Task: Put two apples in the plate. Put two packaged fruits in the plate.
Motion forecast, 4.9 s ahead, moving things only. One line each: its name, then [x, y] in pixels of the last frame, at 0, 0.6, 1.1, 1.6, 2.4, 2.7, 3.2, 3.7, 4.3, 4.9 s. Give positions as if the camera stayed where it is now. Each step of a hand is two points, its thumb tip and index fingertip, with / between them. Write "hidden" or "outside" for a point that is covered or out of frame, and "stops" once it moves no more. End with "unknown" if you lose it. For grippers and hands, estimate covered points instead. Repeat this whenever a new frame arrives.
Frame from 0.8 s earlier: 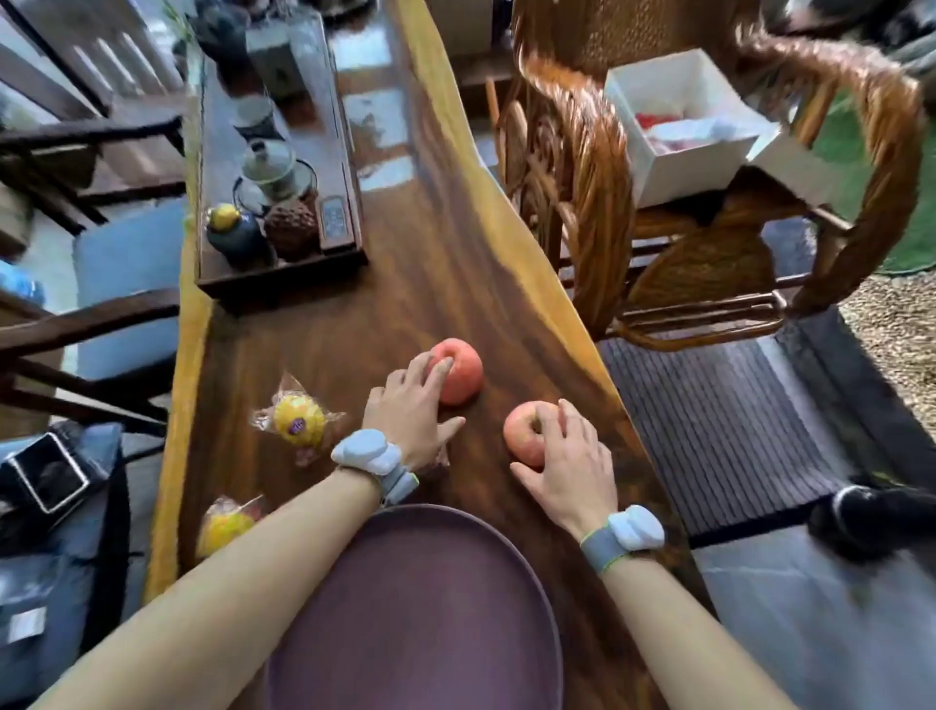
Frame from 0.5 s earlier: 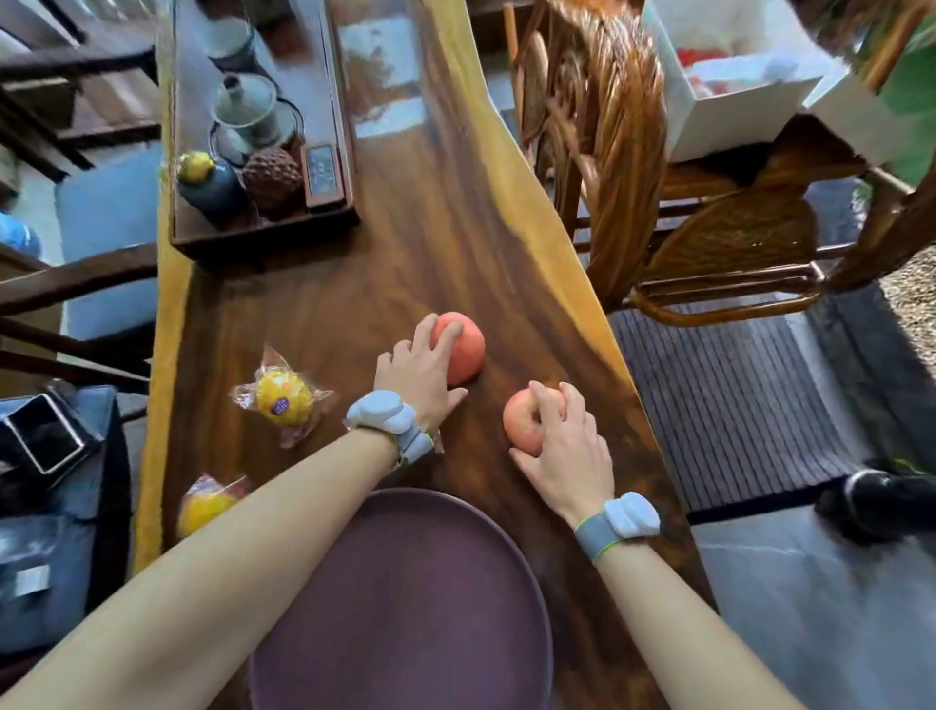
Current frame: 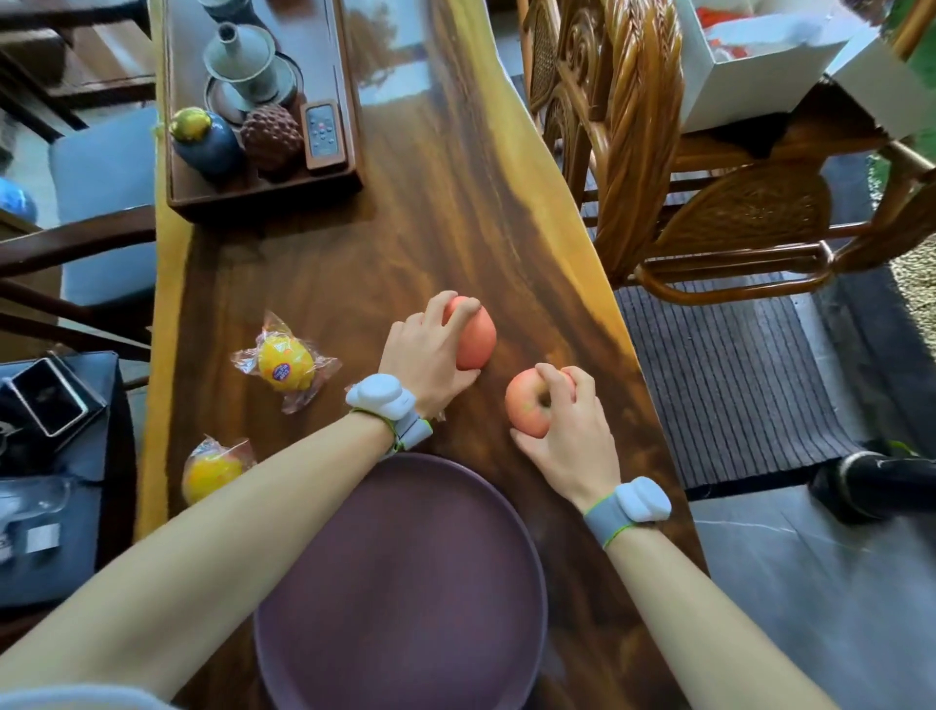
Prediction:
red apple: [465, 332] [397, 499] [396, 505] stops
pink and yellow apple: [538, 401] [462, 531] stops
wrapped lemon with blue sticker: [285, 363] [285, 363] [285, 363] [285, 363] [298, 358] [300, 360] [241, 465] [320, 569] [364, 567] [358, 572]
plastic-wrapped lemon: hidden [397, 403] [397, 403] [397, 403] [396, 400] [397, 396] [331, 465] [367, 609] [418, 603] [415, 606]
left hand: [470, 378]/[470, 313] [401, 547]/[393, 471] [405, 553]/[388, 478] [391, 532]/[359, 460] [313, 389]/[289, 327] [309, 393]/[288, 340] [257, 511]/[216, 439] [313, 629]/[311, 546] [355, 619]/[352, 539] [356, 611]/[338, 531]
right hand: [516, 438]/[538, 373] [449, 576]/[451, 507] [446, 583]/[446, 509] [414, 547]/[444, 474] [383, 431]/[387, 378] [379, 422]/[389, 380] [303, 493]/[316, 435] [343, 640]/[356, 576] [392, 636]/[408, 579] [387, 652]/[401, 582]

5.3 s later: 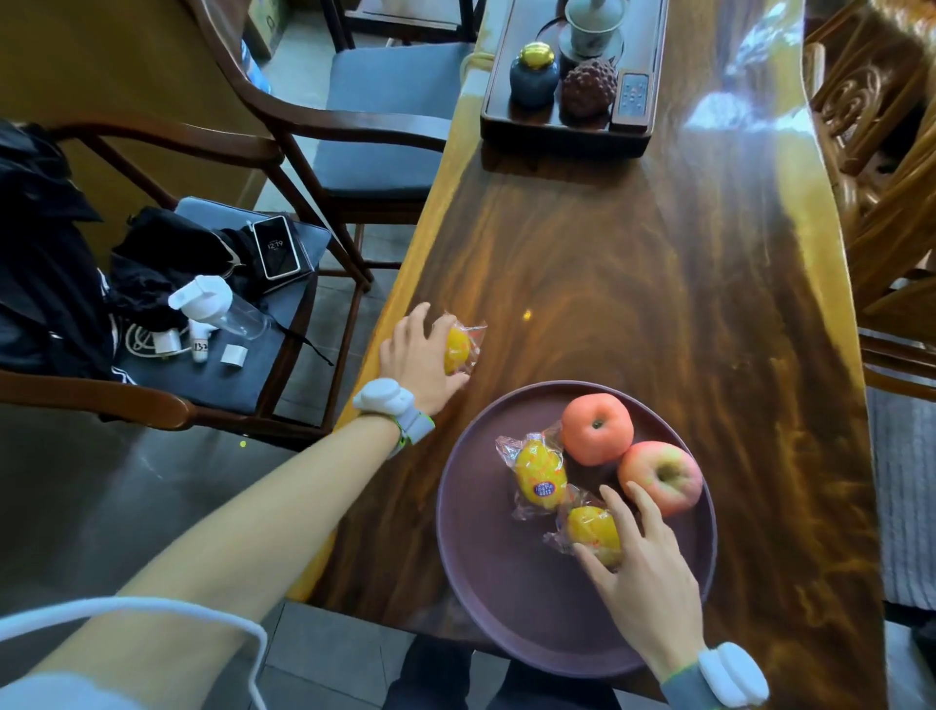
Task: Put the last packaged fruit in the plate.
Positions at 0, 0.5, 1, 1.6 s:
plastic-wrapped lemon: [452, 348] [459, 353] [479, 471] [523, 545]
left hand: [466, 382]/[449, 323] [462, 382]/[457, 335] [502, 518]/[482, 451] [531, 580]/[529, 512]
right hand: [578, 553]/[605, 494] [579, 552]/[609, 495] [581, 555]/[615, 501] [591, 585]/[629, 532]

